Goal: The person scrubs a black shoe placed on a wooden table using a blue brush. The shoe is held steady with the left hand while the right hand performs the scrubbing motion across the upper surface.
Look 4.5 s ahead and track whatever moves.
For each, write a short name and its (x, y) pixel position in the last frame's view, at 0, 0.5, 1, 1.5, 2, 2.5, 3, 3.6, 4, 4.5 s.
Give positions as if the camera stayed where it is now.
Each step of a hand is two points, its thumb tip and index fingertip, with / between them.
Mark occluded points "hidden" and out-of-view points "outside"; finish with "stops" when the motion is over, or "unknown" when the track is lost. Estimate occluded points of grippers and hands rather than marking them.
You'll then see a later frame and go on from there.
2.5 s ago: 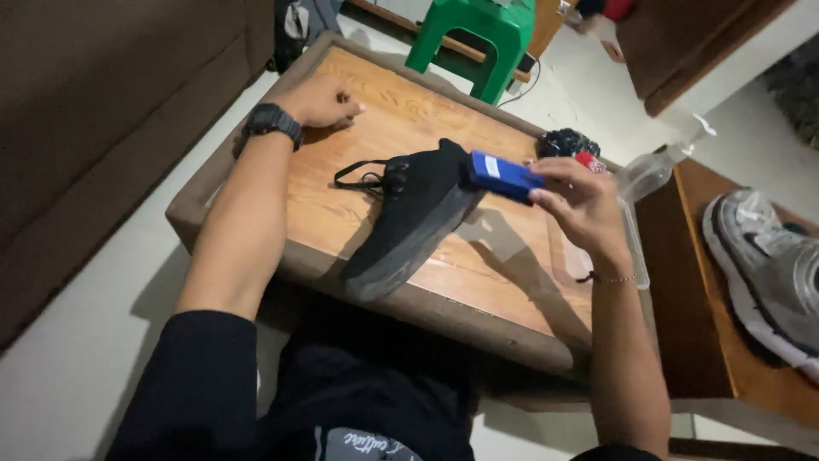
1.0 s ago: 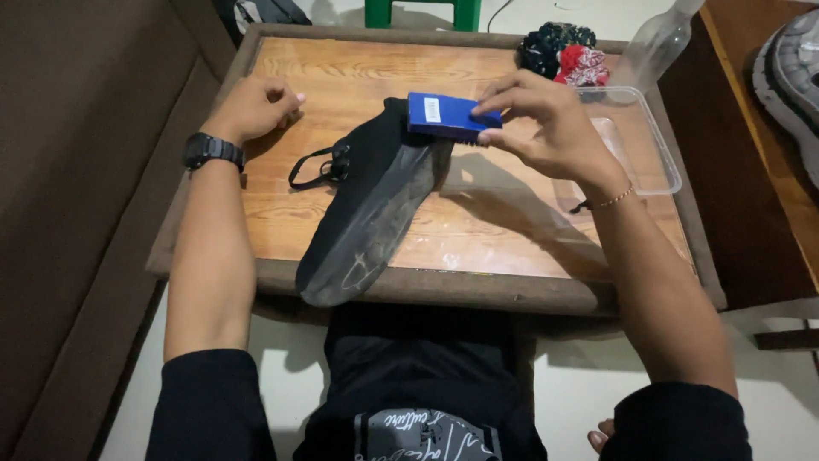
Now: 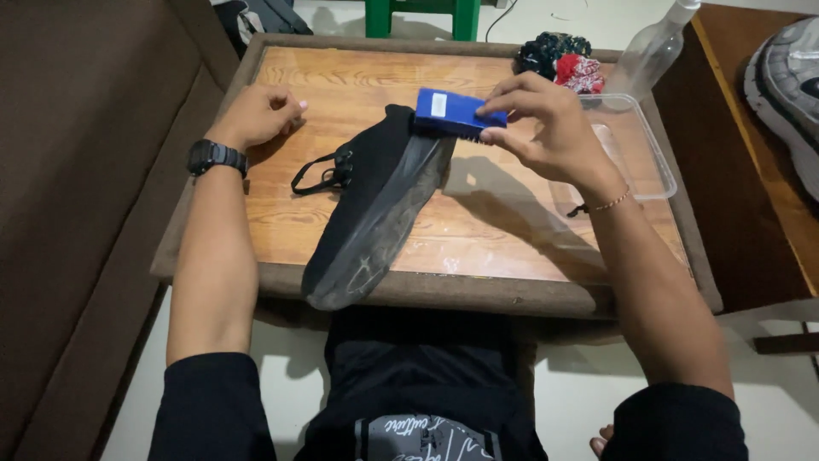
right hand: (482, 139)/(481, 117) (487, 136)/(485, 117) (491, 137)/(486, 116) (486, 140)/(484, 115) (482, 143)/(481, 121) (485, 134)/(484, 111) (486, 139)/(487, 115) (487, 157)/(478, 132) (488, 138)/(487, 110) (484, 139)/(485, 113)

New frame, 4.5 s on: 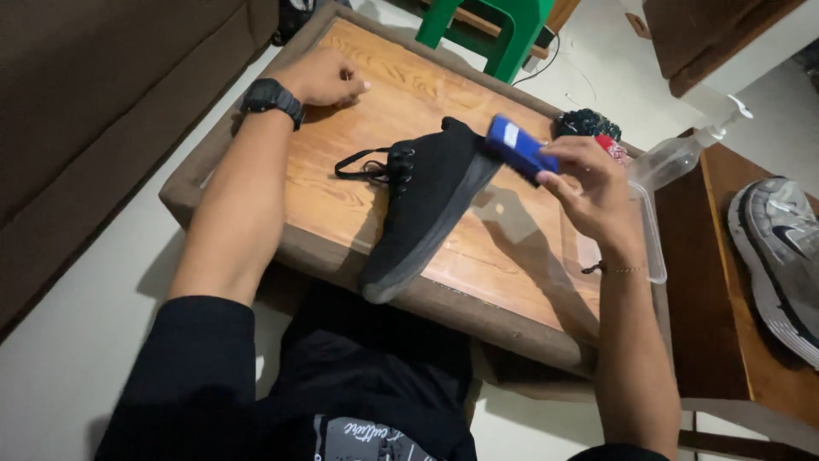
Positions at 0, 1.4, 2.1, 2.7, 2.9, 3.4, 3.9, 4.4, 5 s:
blue shoe brush: (521, 150) (517, 155) (528, 150) (513, 166) (524, 157) (520, 162) (521, 161) (519, 163) (529, 150)
right hand: (535, 179)/(542, 156) (532, 189)/(541, 154) (544, 183)/(548, 154) (544, 191)/(544, 167) (538, 183)/(542, 163) (540, 188)/(540, 168) (550, 188)/(551, 162) (548, 189)/(549, 163) (546, 180)/(554, 148)

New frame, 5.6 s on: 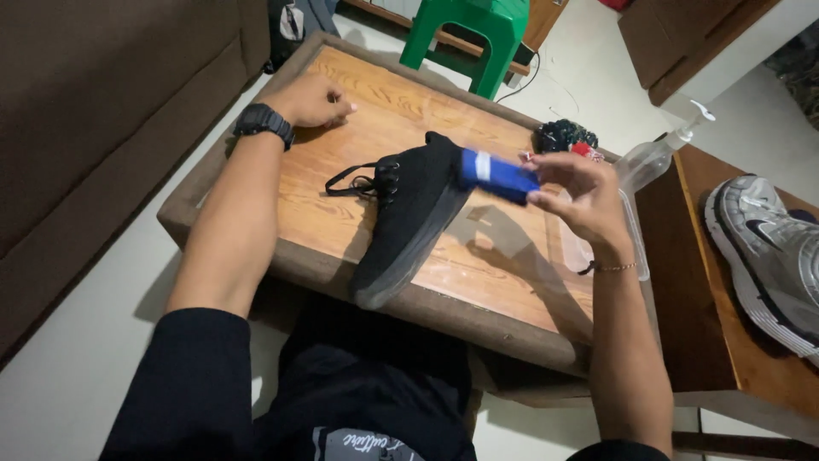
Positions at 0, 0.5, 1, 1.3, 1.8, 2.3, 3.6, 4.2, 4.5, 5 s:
right hand: (529, 200)/(533, 163) (531, 192)/(536, 159) (531, 195)/(536, 169) (522, 192)/(532, 160) (523, 197)/(527, 170) (524, 195)/(529, 163) (532, 189)/(552, 132) (531, 195)/(550, 140) (525, 193)/(545, 141) (526, 185)/(538, 149)

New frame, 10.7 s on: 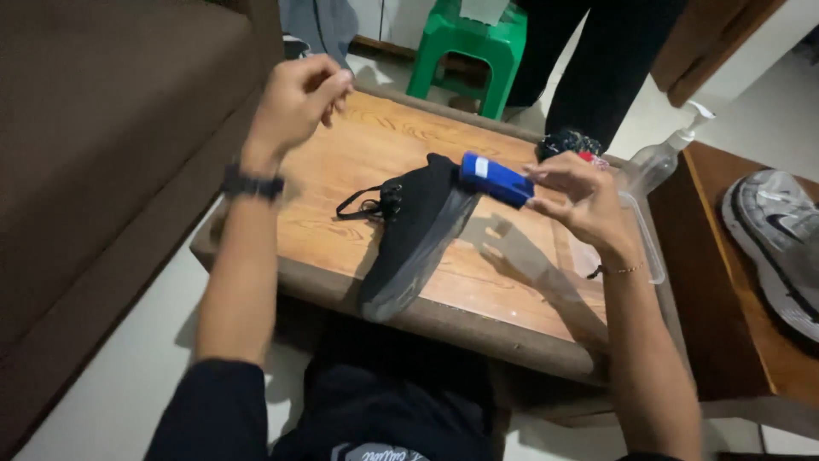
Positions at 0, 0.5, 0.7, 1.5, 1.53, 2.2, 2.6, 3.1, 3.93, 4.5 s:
blue shoe brush: (495, 181) (495, 177) (503, 179) (489, 189) (495, 186) (488, 185) (500, 172) (495, 177) (477, 193) (494, 175)
left hand: (345, 77)/(348, 93) (564, 439)/(538, 445) (559, 457)/(514, 448) (445, 211)/(458, 202) (446, 184)/(453, 173) (357, 134)/(349, 137) (358, 140)/(355, 145) (361, 139)/(360, 144) (359, 140)/(353, 146) (355, 140)/(351, 148)
right hand: (528, 205)/(531, 178) (527, 199)/(532, 169) (531, 207)/(532, 183) (521, 197)/(522, 178) (524, 194)/(523, 175) (522, 196)/(521, 180) (527, 188)/(521, 172) (520, 190)/(519, 158) (502, 208)/(498, 192) (502, 200)/(500, 181)

